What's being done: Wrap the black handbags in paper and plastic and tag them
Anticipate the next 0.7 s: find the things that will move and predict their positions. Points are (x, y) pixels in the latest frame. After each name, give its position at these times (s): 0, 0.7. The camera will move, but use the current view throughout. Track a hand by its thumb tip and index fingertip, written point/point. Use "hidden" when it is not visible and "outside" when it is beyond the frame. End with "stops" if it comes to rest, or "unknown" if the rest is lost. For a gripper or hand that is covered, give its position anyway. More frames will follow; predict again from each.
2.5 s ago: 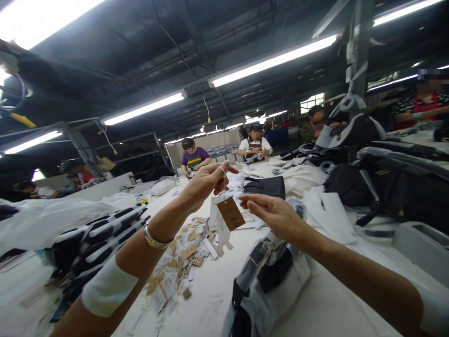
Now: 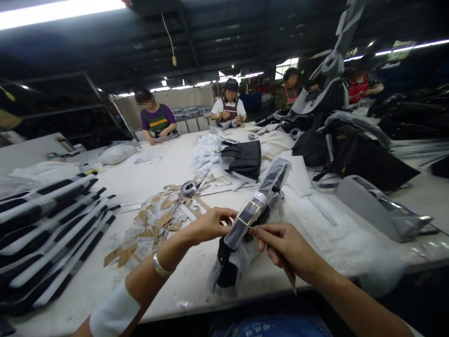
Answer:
brown cardboard hang tag with string: (288, 269) (276, 267)
left hand: (244, 234)/(246, 227) (211, 232)/(213, 236)
right hand: (254, 228)/(249, 234) (274, 252)/(265, 247)

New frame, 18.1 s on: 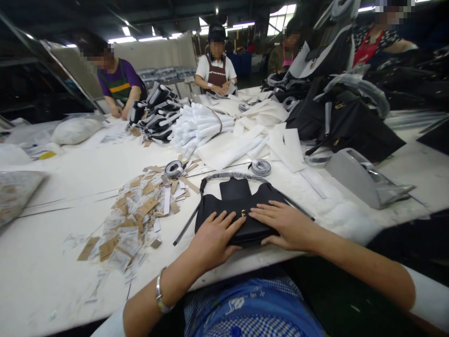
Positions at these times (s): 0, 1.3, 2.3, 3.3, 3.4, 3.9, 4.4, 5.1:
black handbag with gold clasp: (240, 214) (246, 217) (245, 259) (237, 254) (238, 250) (248, 229) (249, 230) (244, 223)
left hand: (237, 248)/(245, 219) (186, 152)/(199, 154) (228, 236)/(194, 191) (190, 229)/(197, 187) unknown

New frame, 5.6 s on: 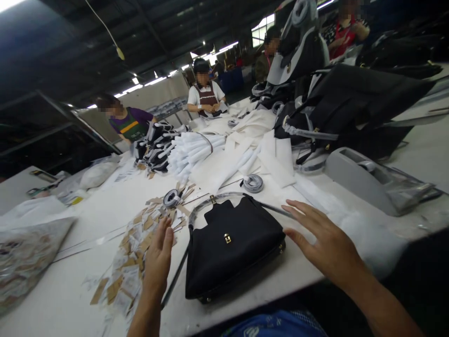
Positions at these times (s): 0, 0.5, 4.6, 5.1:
left hand: (175, 228)/(170, 217) (237, 285)/(235, 243) unknown
right hand: (284, 228)/(280, 207) (266, 265)/(239, 237) (233, 286)/(225, 248) unknown

